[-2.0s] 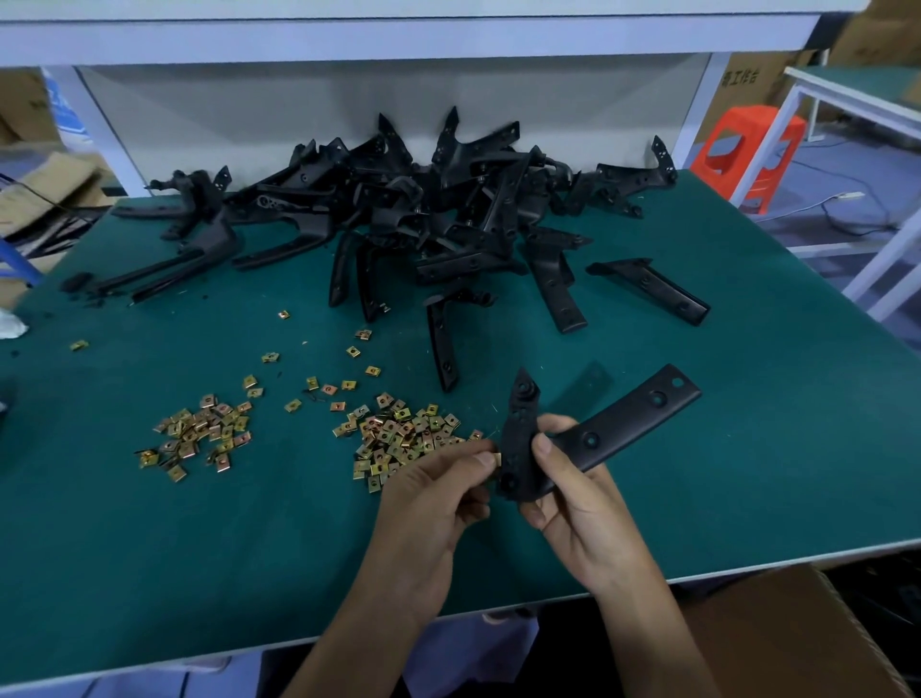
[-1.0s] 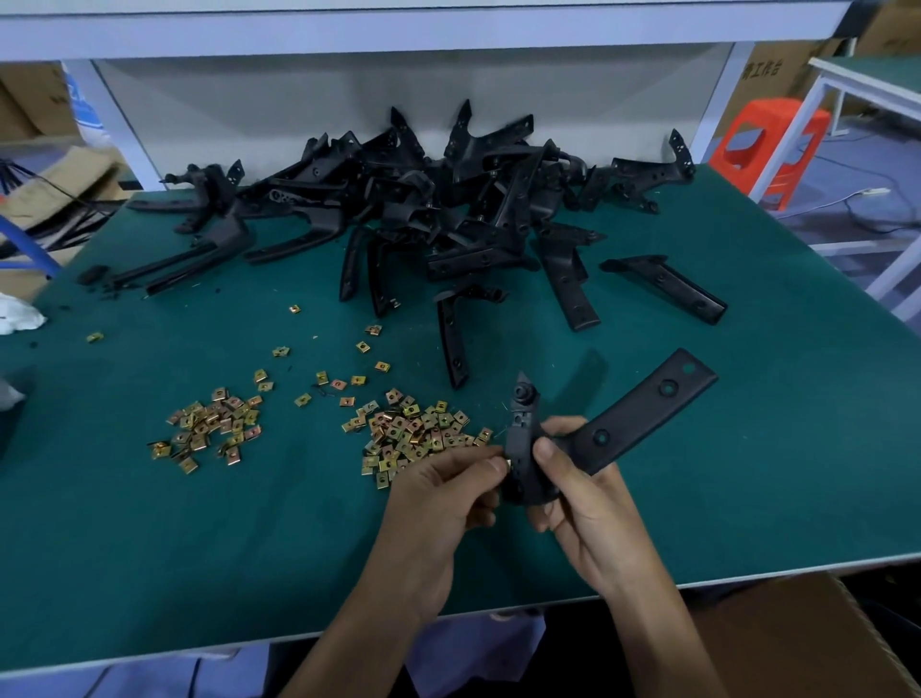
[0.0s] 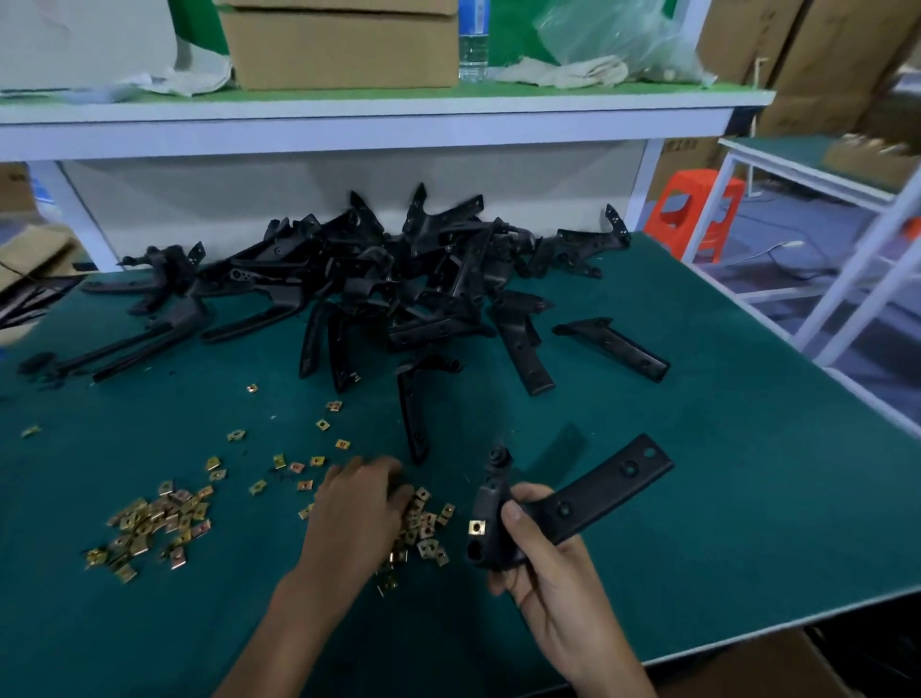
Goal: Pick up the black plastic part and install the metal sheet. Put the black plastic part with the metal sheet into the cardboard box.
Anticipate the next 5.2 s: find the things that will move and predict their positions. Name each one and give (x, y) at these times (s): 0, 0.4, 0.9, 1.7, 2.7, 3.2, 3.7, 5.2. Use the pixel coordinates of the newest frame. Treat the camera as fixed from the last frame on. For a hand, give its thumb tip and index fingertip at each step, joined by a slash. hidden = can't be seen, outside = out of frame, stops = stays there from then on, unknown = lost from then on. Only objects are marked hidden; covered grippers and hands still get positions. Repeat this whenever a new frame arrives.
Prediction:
black angled plastic part: (561, 511) (560, 510) (545, 489) (526, 480) (504, 500) hidden hidden hidden
small brass metal clip: (476, 528) (474, 530) (464, 508) (463, 520) (426, 538) hidden hidden hidden
left hand: (411, 479)/(405, 473) (408, 482)/(399, 484) (398, 464)/(411, 460) (450, 477)/(454, 464) (432, 485)/(423, 470) unknown
right hand: (501, 515)/(500, 501) (499, 520)/(499, 501) (488, 488)/(484, 480) (476, 482)/(466, 481) (447, 503)/(454, 509) unknown

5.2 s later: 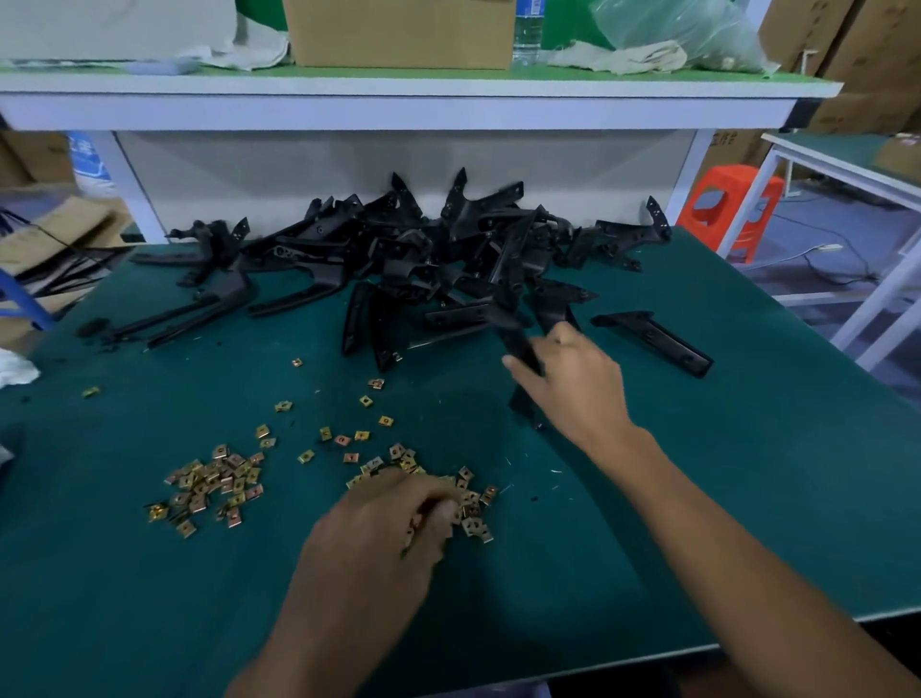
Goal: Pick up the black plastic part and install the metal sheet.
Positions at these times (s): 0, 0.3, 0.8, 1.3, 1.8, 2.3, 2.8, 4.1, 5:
black angled plastic part: hidden (545, 435) (590, 428) (579, 431) (573, 442) stops
small brass metal clip: hidden hidden hidden hidden (488, 441) (500, 449) (499, 447) (515, 438) (511, 467)

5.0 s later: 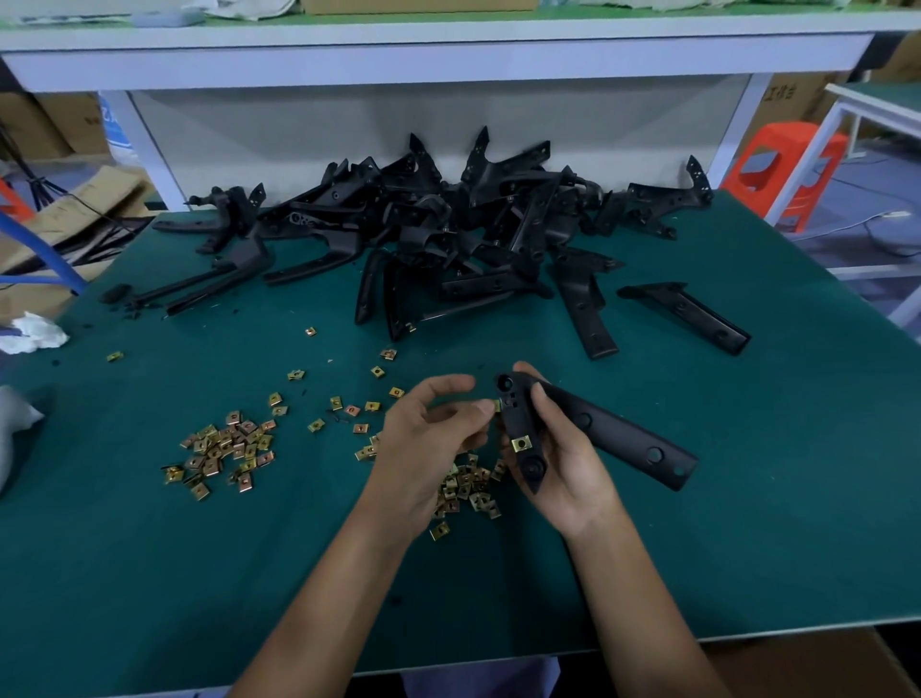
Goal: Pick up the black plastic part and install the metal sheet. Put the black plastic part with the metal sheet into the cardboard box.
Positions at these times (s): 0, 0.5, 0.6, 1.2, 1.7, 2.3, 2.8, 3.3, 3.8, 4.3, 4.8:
black angled plastic part: (583, 305) (583, 305) (583, 305) (583, 305) (583, 305) (581, 290) (620, 448) (601, 447) (543, 386) (541, 387) (536, 388)
left hand: (488, 405)/(476, 387) (494, 398)/(486, 388) (496, 399)/(488, 392) (568, 489)/(577, 470) (480, 464)/(492, 459) (439, 468)/(450, 461) (491, 458)/(497, 431) (473, 446)/(469, 445) (466, 413)/(473, 401) (480, 416)/(480, 407) (482, 426)/(474, 410)
right hand: (528, 390)/(511, 368) (520, 387)/(501, 368) (522, 390)/(508, 368) outside (817, 486)/(807, 477) (597, 328)/(614, 326) (591, 415)/(603, 397) (577, 446)/(604, 450) (512, 388)/(534, 368) (514, 398)/(527, 357) (505, 397)/(519, 359)

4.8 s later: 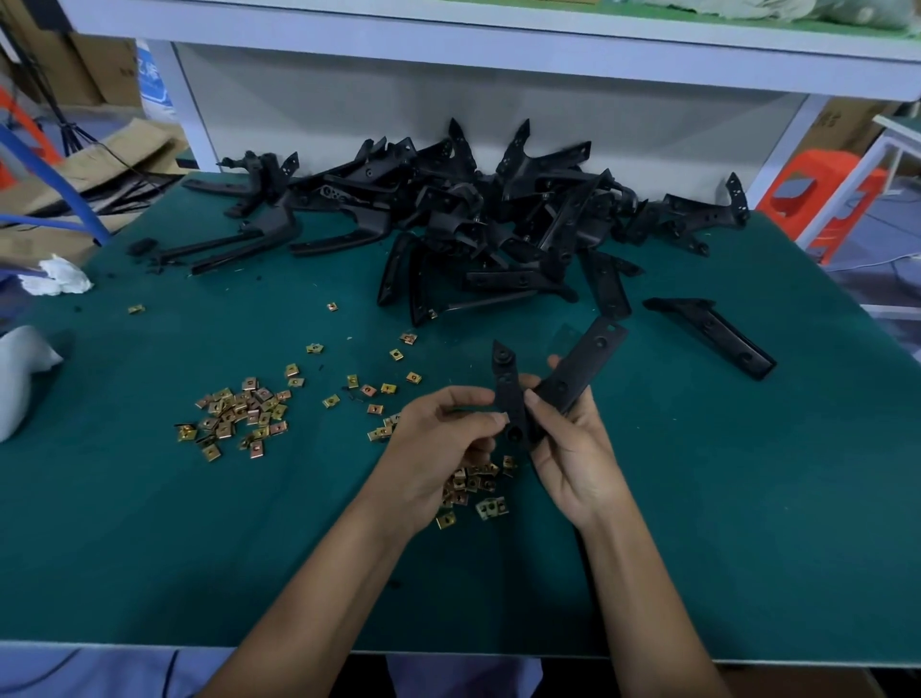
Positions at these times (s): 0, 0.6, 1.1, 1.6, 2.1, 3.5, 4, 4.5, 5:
black angled plastic part: (558, 390) (591, 387) (572, 395) (571, 395) (567, 395) (543, 405) (614, 444) outside hidden
small brass metal clip: (507, 417) (534, 406) (519, 426) (518, 428) (514, 430) (500, 452) (536, 472) hidden hidden
small brass metal clip: hidden hidden hidden hidden (502, 386) (496, 406) (551, 420) hidden hidden
left hand: (501, 421)/(494, 404) (469, 426)/(466, 422) (491, 378)/(501, 379) (479, 374)/(494, 373) (496, 386)/(505, 381) (495, 407)/(494, 369) (549, 422)/(554, 405) (696, 577)/(759, 587) (488, 453)/(512, 439)
right hand: (527, 395)/(543, 359) (555, 385)/(553, 363) (537, 394)/(542, 376) (535, 397)/(541, 379) (529, 398)/(535, 380) (508, 410)/(510, 391) (572, 460)/(577, 426) outside (688, 365)/(705, 338)

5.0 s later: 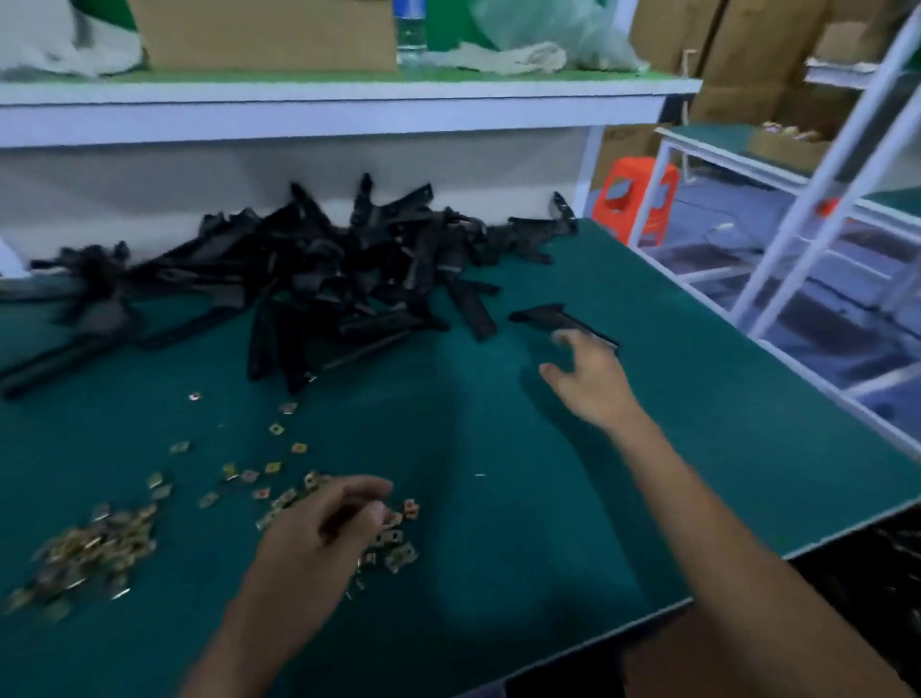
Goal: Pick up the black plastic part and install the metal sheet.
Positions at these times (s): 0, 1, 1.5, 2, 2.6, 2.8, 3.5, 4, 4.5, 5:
black angled plastic part: (564, 321) (391, 428) (463, 442) (500, 441) stops
small brass metal clip: hidden hidden hidden hidden hidden hidden hidden hidden (350, 482) (368, 471)
left hand: (377, 507)/(394, 486) (349, 459)/(350, 467) (372, 454)/(382, 516) (408, 498)/(405, 494) (392, 480)/(387, 477) (391, 474)/(393, 475) (379, 475)/(387, 485) (375, 477)/(372, 452) (365, 496)/(362, 466) (360, 454)/(376, 457)
right hand: (547, 367)/(556, 340) (461, 481)/(429, 407) (411, 428)/(400, 409) (450, 417)/(434, 399) (448, 418)/(427, 402) stops

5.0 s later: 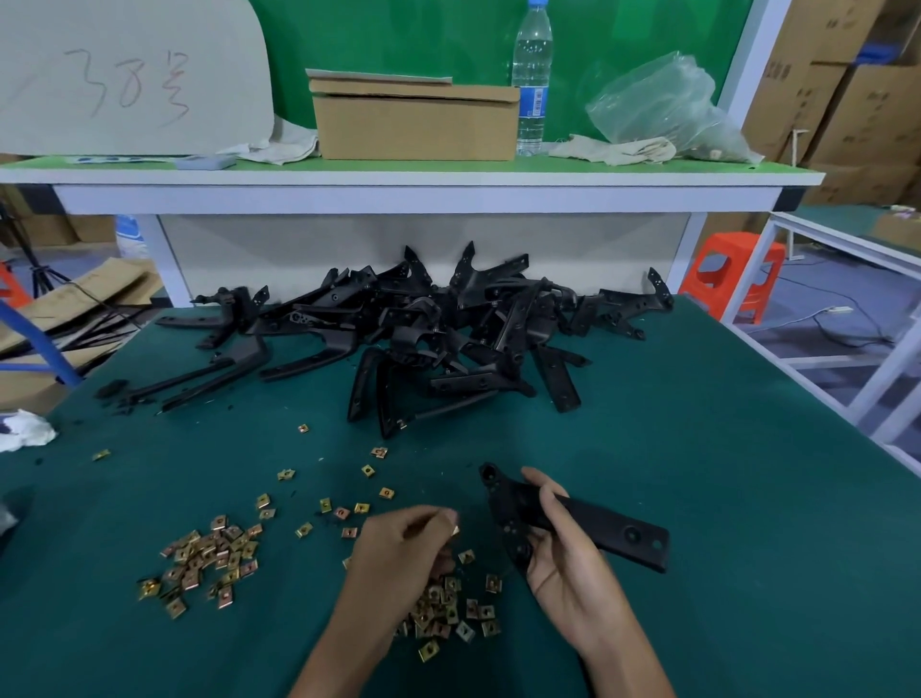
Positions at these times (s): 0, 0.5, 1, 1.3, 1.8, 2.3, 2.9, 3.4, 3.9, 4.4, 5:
black angled plastic part: (574, 517) (564, 520) (551, 524) (559, 522) (583, 518) (577, 519) (573, 521) (559, 524) (547, 532) (542, 532) outside
small brass metal clip: (455, 530) (484, 522) (488, 526) (491, 528) (514, 513) (510, 518) (510, 531) (492, 543) (477, 550) (471, 547) outside
small brass metal clip: hidden hidden hidden hidden hidden hidden hidden hidden (456, 497) (462, 504) (749, 680)
left hand: (448, 511)/(464, 517) (481, 527)/(488, 524) (490, 539)/(486, 519) (477, 521)/(495, 542) (487, 559)/(487, 559) (463, 535)/(466, 537) (456, 510)/(470, 499) (470, 503)/(472, 502) (459, 505)/(474, 503) (472, 511)/(474, 500) (652, 624)/(636, 593)
right hand: (537, 487)/(516, 470) (509, 522)/(520, 486) (490, 531)/(504, 491) (501, 518)/(511, 485) (527, 511)/(531, 479) (522, 512)/(527, 479) (522, 512)/(521, 482) (505, 525)/(508, 485) (486, 526)/(496, 493) (487, 525)/(495, 491) outside/(763, 685)

